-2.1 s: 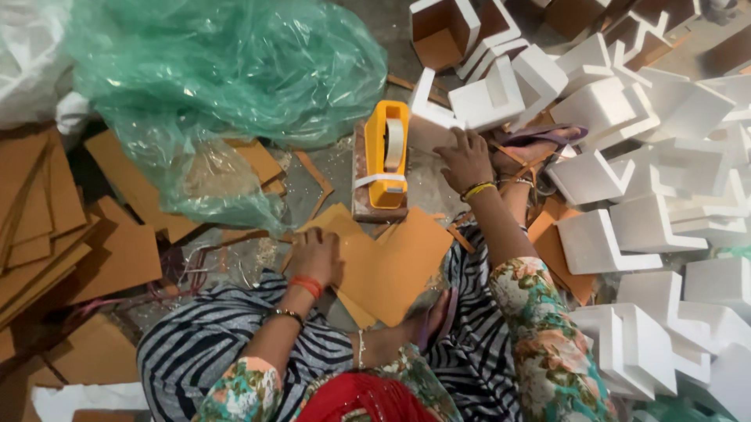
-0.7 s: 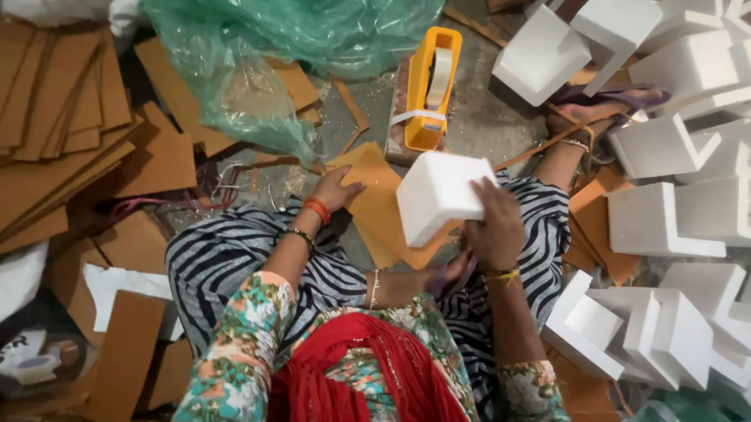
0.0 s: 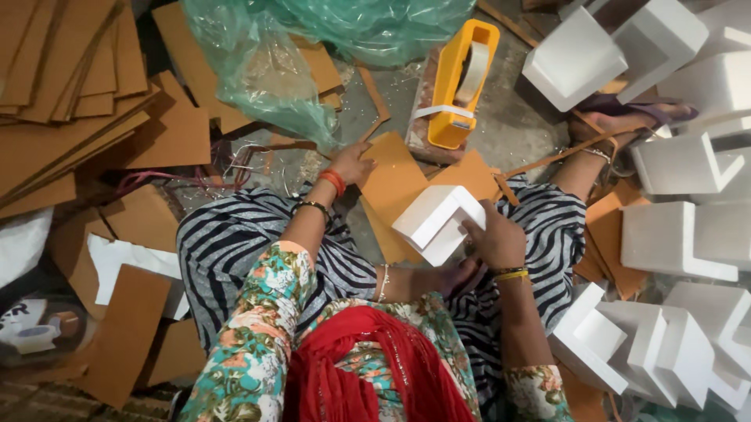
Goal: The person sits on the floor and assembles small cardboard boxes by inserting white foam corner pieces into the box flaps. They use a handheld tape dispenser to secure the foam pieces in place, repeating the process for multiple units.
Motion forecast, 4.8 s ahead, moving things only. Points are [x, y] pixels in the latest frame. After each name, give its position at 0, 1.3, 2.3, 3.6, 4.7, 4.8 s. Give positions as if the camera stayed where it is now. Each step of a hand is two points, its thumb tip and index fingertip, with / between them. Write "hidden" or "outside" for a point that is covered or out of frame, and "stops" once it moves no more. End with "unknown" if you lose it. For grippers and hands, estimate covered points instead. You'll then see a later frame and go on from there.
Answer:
white foam corner piece: [439, 224] [423, 212] [437, 216] [425, 184] [409, 201] [410, 200]
yellow-brown notched cardboard sheet: [401, 193] [411, 182] [411, 182] [411, 182] [443, 192] [447, 191]
orange notched cardboard liner: hidden hidden [654, 204] [442, 221] [401, 236] [403, 236]
left hand: [376, 162]/[374, 147] [431, 198]/[426, 187] [422, 203]/[441, 162] [425, 187]/[431, 162] [390, 202]/[396, 163] [392, 200]/[399, 161]
right hand: [464, 222]/[479, 205] [439, 210]/[452, 193] [635, 201]/[696, 180] [404, 267]/[400, 228] [528, 216]/[496, 203] [511, 212]/[482, 203]

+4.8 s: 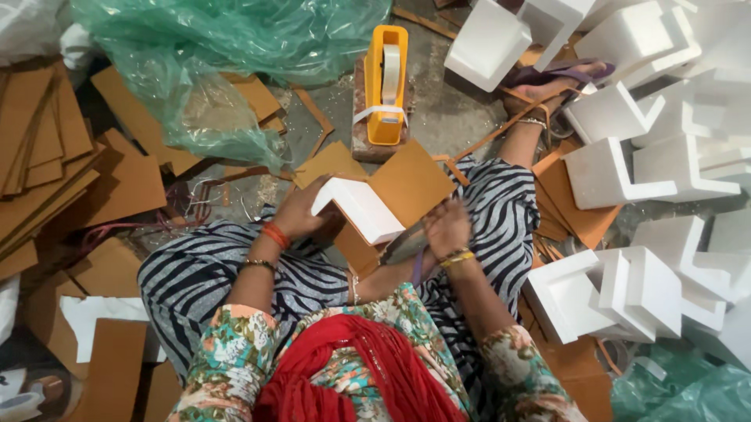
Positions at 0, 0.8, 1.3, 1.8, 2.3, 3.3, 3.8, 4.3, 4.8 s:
white foam corner piece: [356, 209] [355, 201] [356, 177] [355, 176] [359, 177] [368, 202] [336, 187] [358, 191] [351, 180]
yellow-brown notched cardboard sheet: [397, 190] [373, 198] [362, 168] [363, 164] [367, 163] [376, 186] [346, 172] [367, 182] [363, 172]
orange notched cardboard liner: [356, 245] [358, 235] [357, 212] [354, 206] [358, 210] [366, 223] [344, 217] [350, 220] [348, 213]
left hand: [338, 212]/[336, 173] [340, 205]/[335, 163] [349, 188]/[332, 145] [358, 173]/[357, 157] [359, 178]/[360, 155] [342, 195]/[364, 182] [329, 176]/[329, 154] [366, 181]/[358, 176] [359, 171]/[355, 169]
right hand: [462, 198]/[434, 194] [405, 200]/[374, 186] [382, 162]/[381, 163] [398, 105]/[399, 113] [375, 187]/[387, 191] [413, 175]/[398, 171] [369, 198]/[373, 173] [393, 116]/[393, 116] [371, 200]/[379, 214]

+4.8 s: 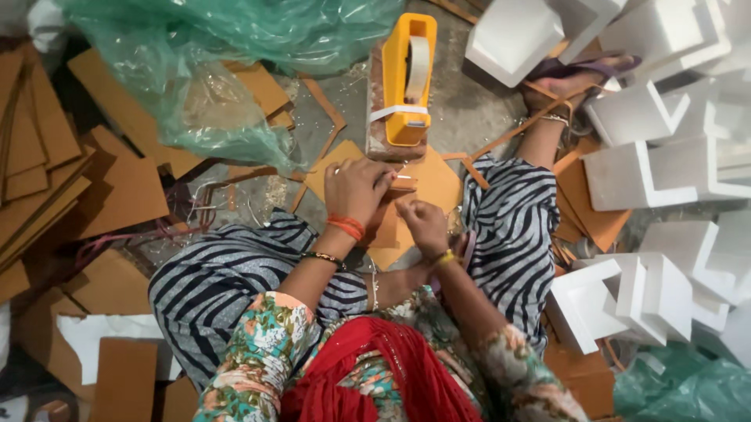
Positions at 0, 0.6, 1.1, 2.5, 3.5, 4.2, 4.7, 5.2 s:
white foam corner piece: [385, 185] [388, 189] [383, 215] [384, 180] [388, 202] [391, 207] [406, 211] [418, 205]
yellow-brown notched cardboard sheet: [393, 176] [398, 180] [386, 199] [385, 166] [388, 187] [403, 211] [417, 214] [424, 202]
orange notched cardboard liner: [380, 218] [384, 223] [390, 240] [381, 218] [385, 231] hidden hidden hidden
left hand: [393, 177]/[389, 174] [398, 183]/[395, 178] [393, 222]/[397, 209] [395, 179]/[400, 165] [387, 206]/[407, 192] [387, 212]/[368, 164] [403, 202]/[387, 170] [415, 205]/[399, 172]
right hand: [399, 203]/[405, 217] [410, 142]/[402, 149] [412, 200]/[401, 193] [419, 204]/[412, 207] [410, 186]/[402, 181] [434, 208]/[428, 184] [426, 107]/[431, 109] [420, 205]/[447, 172]

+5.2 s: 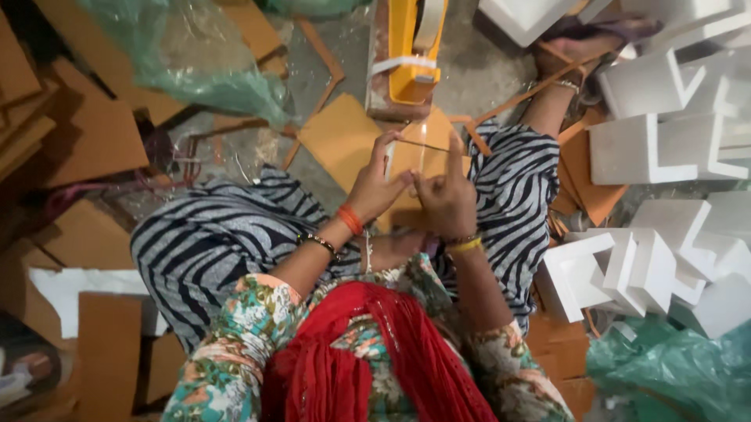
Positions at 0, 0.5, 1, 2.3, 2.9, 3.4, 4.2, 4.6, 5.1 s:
white foam corner piece: [411, 176] [411, 183] [438, 197] hidden hidden hidden hidden hidden hidden
white foam corner piece: [524, 12] [524, 12] [524, 12] outside [411, 184] [391, 193] [394, 189] [397, 189] [392, 151]
yellow-brown notched cardboard sheet: [418, 173] [419, 186] [457, 207] hidden hidden hidden hidden hidden hidden
yellow-brown notched cardboard sheet: [370, 158] [370, 158] [370, 158] [370, 158] [380, 151] [376, 152] [403, 146] stops
orange notched cardboard liner: hidden hidden hidden hidden hidden hidden [581, 155] [603, 142] [364, 181]
left hand: [408, 176]/[392, 140] [414, 187]/[396, 135] [429, 257]/[453, 206] [403, 213]/[407, 201] [351, 167]/[324, 105] [337, 133]/[322, 99] [370, 182]/[372, 147] [372, 180]/[375, 144] [362, 161]/[365, 144]
right hand: [413, 176]/[443, 142] [416, 107]/[421, 111] [453, 216]/[460, 175] [540, 44]/[565, 8] [439, 189]/[455, 163] [415, 202]/[416, 158] [571, 169]/[591, 148] [590, 155]/[626, 130] [364, 192]/[371, 161]

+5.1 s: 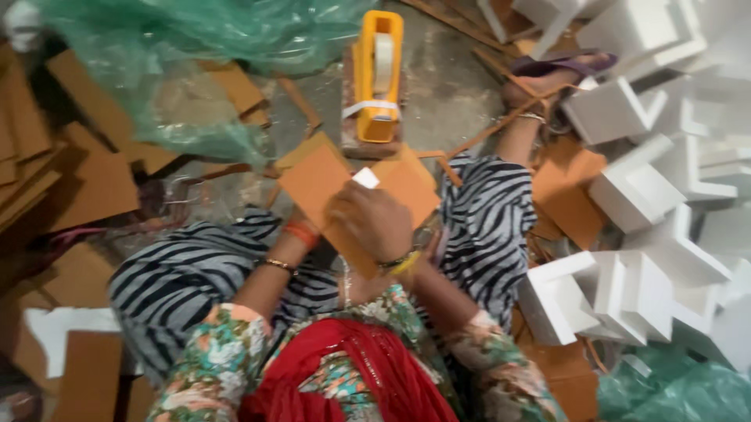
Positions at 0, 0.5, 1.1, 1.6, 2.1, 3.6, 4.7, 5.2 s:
white foam corner piece: [365, 182] [367, 187] [382, 202] [364, 215] [348, 187] [354, 178] [349, 175] [349, 170]
yellow-brown notched cardboard sheet: [364, 173] [364, 173] [364, 173] [398, 190] [355, 171] [360, 163] [352, 159] [346, 153]
orange notched cardboard liner: [334, 211] [352, 218] [380, 229] [357, 245] [353, 218] [356, 211] [346, 208] [344, 204]
left hand: [340, 193]/[343, 176] [347, 203]/[348, 183] [366, 212]/[369, 175] [340, 223]/[344, 182] [347, 202]/[315, 158] [336, 188]/[352, 160] [353, 175]/[353, 154] [352, 170]/[357, 152]
right hand: [334, 221]/[341, 192] [371, 255]/[355, 229] [353, 274]/[360, 235] [447, 195]/[443, 194] [373, 170]/[377, 180] [380, 156]/[394, 157] [356, 183]/[359, 160] [387, 159]/[390, 157]

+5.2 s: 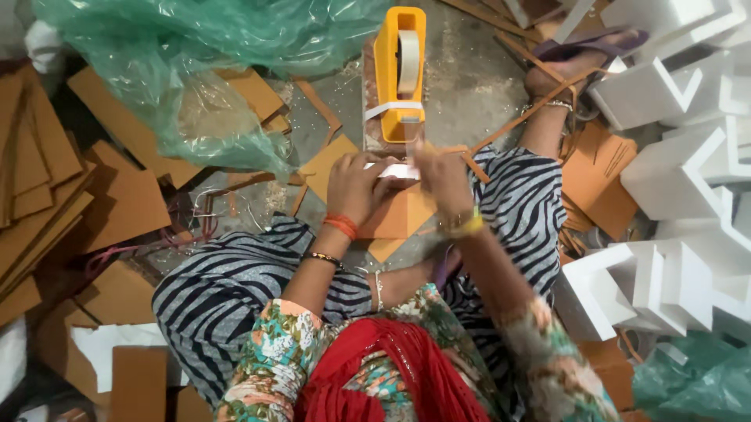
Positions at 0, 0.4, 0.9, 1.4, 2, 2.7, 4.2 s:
white foam corner piece: [387, 178] [386, 177] [391, 177] [395, 215] [384, 182] [388, 176] [383, 201]
yellow-brown notched cardboard sheet: [390, 163] [391, 162] [397, 164] [396, 196] [390, 168] [391, 160] [403, 217]
orange notched cardboard liner: [384, 211] [385, 211] [391, 211] [392, 235] [377, 215] [385, 211] hidden
left hand: [390, 177]/[394, 159] [395, 179]/[396, 159] [391, 184]/[396, 164] [392, 214]/[415, 203] [390, 186]/[387, 155] [389, 183]/[395, 156] [379, 200]/[357, 164]
right hand: [418, 162]/[419, 160] [401, 188]/[422, 187] [396, 153]/[386, 143] [417, 203]/[408, 191] [404, 196]/[409, 169] [421, 182]/[415, 193] [431, 205]/[426, 185]

